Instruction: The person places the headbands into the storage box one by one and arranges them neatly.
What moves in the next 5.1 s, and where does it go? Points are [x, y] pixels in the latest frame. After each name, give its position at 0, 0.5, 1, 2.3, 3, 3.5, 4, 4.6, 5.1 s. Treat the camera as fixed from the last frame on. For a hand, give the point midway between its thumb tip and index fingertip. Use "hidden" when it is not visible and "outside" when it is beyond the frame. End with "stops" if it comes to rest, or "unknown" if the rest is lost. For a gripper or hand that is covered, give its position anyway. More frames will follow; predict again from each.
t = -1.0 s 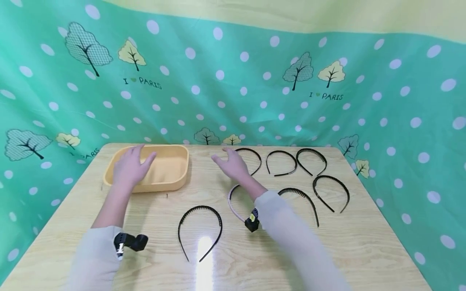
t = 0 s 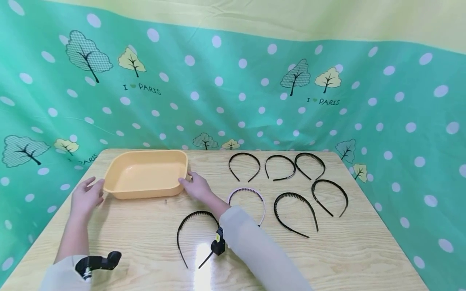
peach plastic storage box: [146, 174] [147, 173] [156, 171] [193, 169] [195, 172] stops
left hand: [90, 180] [102, 179] [112, 176] [152, 172] stops
right hand: [180, 174] [180, 174] [189, 170] [224, 170] [226, 173] [226, 173] [232, 169] [251, 163] [271, 160]

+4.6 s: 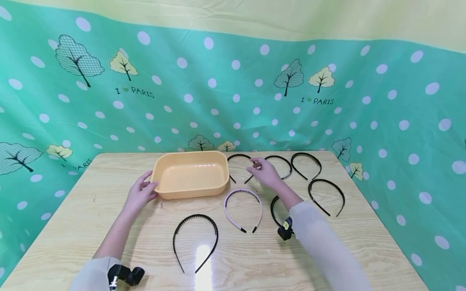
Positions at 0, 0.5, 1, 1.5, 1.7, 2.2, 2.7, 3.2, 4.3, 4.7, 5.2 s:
right hand: [247, 164] [266, 160] [285, 161] [302, 164] [308, 166] [324, 174] [332, 185] [336, 189] [337, 190] [339, 189] [344, 186]

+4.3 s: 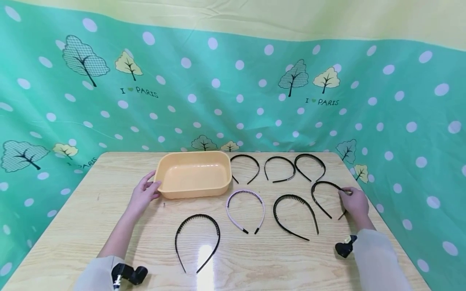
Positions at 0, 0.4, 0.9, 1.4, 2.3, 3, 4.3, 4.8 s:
black toothed headband: [329, 196] [330, 195] [332, 192] [333, 187] [322, 176] [313, 173] [299, 167] [290, 165]
right hand: [341, 192] [343, 191] [348, 189] [350, 183] [339, 172] [329, 167] [314, 161] [305, 159]

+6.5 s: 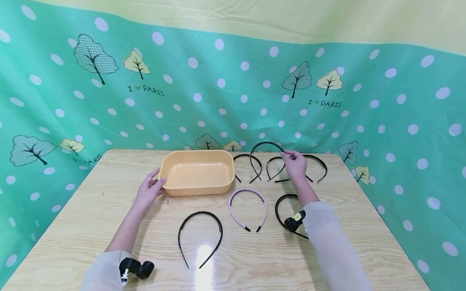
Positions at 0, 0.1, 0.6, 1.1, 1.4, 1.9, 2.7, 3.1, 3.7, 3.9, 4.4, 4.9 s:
black toothed headband: [269, 158] [267, 158] [257, 157] [250, 155] [245, 155] [237, 154] [227, 153] [222, 154] [215, 157] [211, 157] [205, 159] [202, 159]
right hand: [281, 152] [279, 152] [270, 150] [263, 148] [258, 147] [250, 147] [239, 146] [234, 147] [227, 149] [223, 150] [218, 152] [214, 152]

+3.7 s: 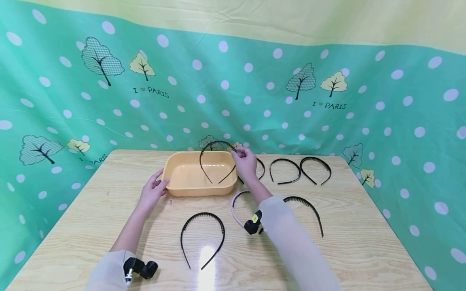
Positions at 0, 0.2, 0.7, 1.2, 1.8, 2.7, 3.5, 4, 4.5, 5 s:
black toothed headband: [218, 158] [214, 158] [209, 160] [205, 160] [198, 162] [192, 167] [189, 168] stops
right hand: [230, 150] [227, 151] [221, 153] [217, 154] [211, 156] [201, 162] [199, 166] [197, 167] stops

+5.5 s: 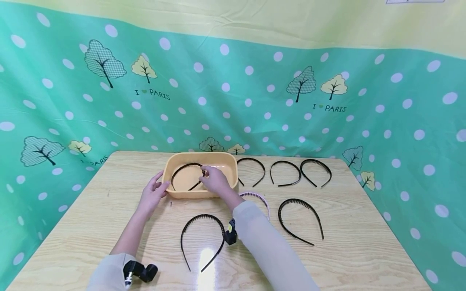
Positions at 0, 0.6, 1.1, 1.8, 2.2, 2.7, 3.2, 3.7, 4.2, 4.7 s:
right hand: [197, 173] [197, 171] [199, 168] [208, 167] [219, 167] [231, 171] [246, 176] [260, 183] [275, 190] [283, 197]

